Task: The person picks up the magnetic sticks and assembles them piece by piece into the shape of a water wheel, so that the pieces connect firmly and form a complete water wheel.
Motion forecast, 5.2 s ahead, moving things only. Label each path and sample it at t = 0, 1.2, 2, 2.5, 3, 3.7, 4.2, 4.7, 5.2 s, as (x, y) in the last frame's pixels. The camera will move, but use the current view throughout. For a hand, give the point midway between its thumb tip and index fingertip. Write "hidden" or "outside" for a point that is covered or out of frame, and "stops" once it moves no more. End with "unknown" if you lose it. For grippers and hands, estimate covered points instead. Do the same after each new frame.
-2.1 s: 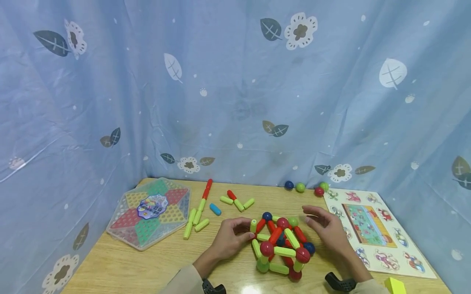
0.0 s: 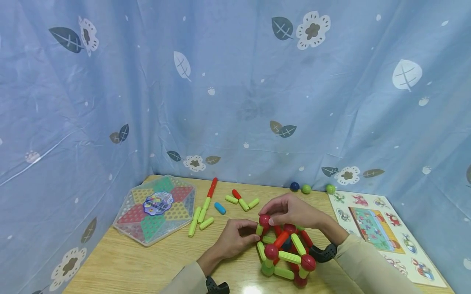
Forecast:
red magnetic ball: (264, 220) (263, 221) (257, 224) (257, 224) (257, 224) (256, 223) (255, 222) stops
lime green magnetic stick: (206, 223) (206, 223) (208, 222) (209, 222) (221, 222) (276, 216) (272, 220) (270, 225) (269, 220)
left hand: (263, 235) (263, 236) (220, 230) (208, 223) (227, 225) (279, 216) (276, 222) (275, 226) (260, 229)
right hand: (267, 220) (302, 231) (293, 223) (293, 223) (293, 223) (288, 226) (279, 236) (279, 237) (281, 233)

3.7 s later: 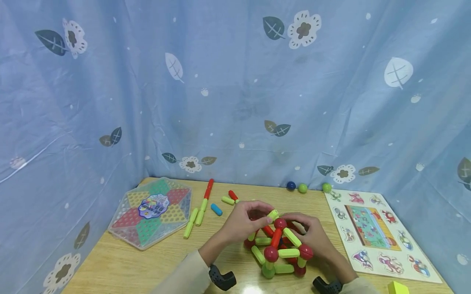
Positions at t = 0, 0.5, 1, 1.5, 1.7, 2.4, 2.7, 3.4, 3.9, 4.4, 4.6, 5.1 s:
lime green magnetic stick: (272, 216) (268, 220) (267, 225) (266, 220) stops
lime green magnetic stick: (188, 230) (188, 230) (188, 230) (188, 230) (188, 230) (188, 230) (190, 230) (192, 230) (206, 230) (207, 231) (208, 231) (234, 231)
lime green magnetic stick: (199, 217) (199, 217) (199, 217) (199, 217) (199, 217) (199, 217) (199, 217) (199, 217) (208, 217) stops
left hand: (274, 217) (272, 223) (271, 226) (257, 229) (257, 236) (256, 234) (226, 234) (194, 231) (209, 234) (209, 230) (211, 231) (237, 234)
right hand: (284, 226) (275, 237) (276, 238) (278, 233) (280, 231) (288, 231) (293, 225) stops

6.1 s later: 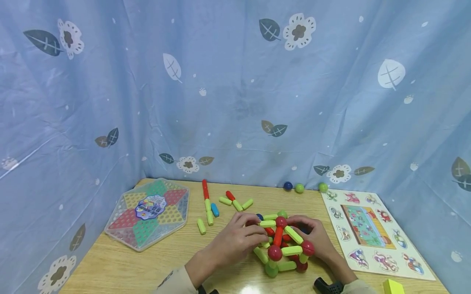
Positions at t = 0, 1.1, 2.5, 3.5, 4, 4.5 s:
magnetic stick-and-ball water wheel: (281, 243) (288, 247) (280, 229) stops
lime green magnetic stick: (265, 244) (273, 250) (278, 233) (279, 237) stops
left hand: (266, 243) (273, 250) (265, 245) (264, 250) (217, 229) (202, 230)
right hand: (290, 226) (303, 271) (289, 251) (288, 257) (313, 233) (300, 229)

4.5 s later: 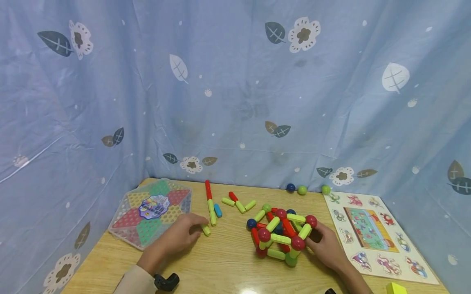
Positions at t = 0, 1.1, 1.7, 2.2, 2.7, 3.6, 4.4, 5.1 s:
magnetic stick-and-ball water wheel: (281, 234) (278, 243) stops
red magnetic ball: (264, 234) (259, 248) (257, 251) stops
lime green magnetic stick: (273, 224) (267, 235) stops
lime green magnetic stick: (280, 239) (276, 252) (274, 255) stops
lime green magnetic stick: (205, 229) (249, 224) (247, 228) (246, 229) (245, 229) (247, 232) stops
green magnetic ball: (302, 190) (302, 190) (302, 190) (301, 191) (299, 186) (251, 223) stops
left hand: (205, 231) (251, 229) (250, 231) (249, 232) (248, 232) (250, 234) (251, 233) (213, 214)
right hand: (303, 230) (297, 242) (309, 197) (303, 188) (301, 185) (250, 225) (286, 200) (306, 234)

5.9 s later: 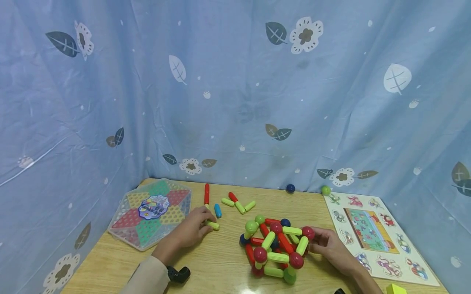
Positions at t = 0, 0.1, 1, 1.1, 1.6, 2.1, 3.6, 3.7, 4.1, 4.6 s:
lime green magnetic stick: (213, 225) (211, 224) (254, 244) stops
left hand: (215, 227) (215, 227) (255, 241) (255, 242) (255, 245) (256, 242) (253, 239) (252, 241) (230, 229) (217, 211)

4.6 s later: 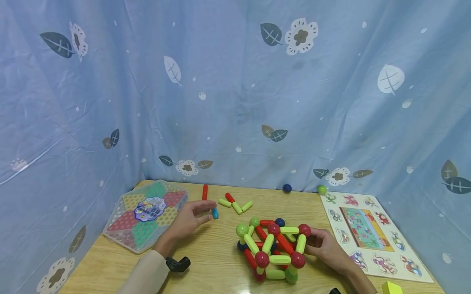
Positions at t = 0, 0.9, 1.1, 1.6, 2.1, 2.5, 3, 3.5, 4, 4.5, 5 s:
magnetic stick-and-ball water wheel: (274, 248) (275, 248) (275, 248) (275, 249) (275, 249) (275, 248) (272, 247) (270, 246) (271, 240) (269, 233) (267, 234)
red magnetic ball: (262, 260) (262, 260) (262, 260) (262, 259) (261, 259) (261, 259) (257, 255) (254, 253) (256, 262) (250, 265) (247, 264)
lime green magnetic stick: (268, 243) (268, 243) (268, 243) (268, 243) (268, 243) (268, 243) (265, 241) (262, 239) (264, 244) (259, 250) hidden
lime green magnetic stick: (280, 260) (280, 260) (280, 260) (279, 259) (280, 259) (280, 260) (276, 256) (272, 255) (275, 261) (267, 265) (263, 263)
lime green magnetic stick: (241, 240) (242, 240) (242, 240) hidden hidden hidden hidden hidden hidden (237, 225) (235, 230)
green magnetic ball: (241, 229) (242, 229) (242, 230) (241, 227) (245, 227) (242, 228) (241, 226) (238, 224) (239, 228) (235, 234) (232, 246)
lime green magnetic stick: (251, 244) (251, 244) (251, 244) (251, 245) (253, 246) (253, 245) (249, 239) (246, 238) (247, 244) (242, 250) (240, 255)
blue magnetic stick: (215, 212) (233, 212) (246, 212) (260, 223) (260, 229) (259, 229) (256, 226) (254, 224) (255, 228) (252, 235) (250, 247)
left hand: (214, 212) (236, 212) (247, 211) (262, 225) (265, 232) (256, 226) (248, 242) (244, 241) (245, 237) (242, 219) (241, 218)
right hand: (299, 242) (299, 241) (299, 241) (299, 241) (300, 241) (298, 241) (293, 244) (294, 243) (291, 233) (293, 224) (291, 225)

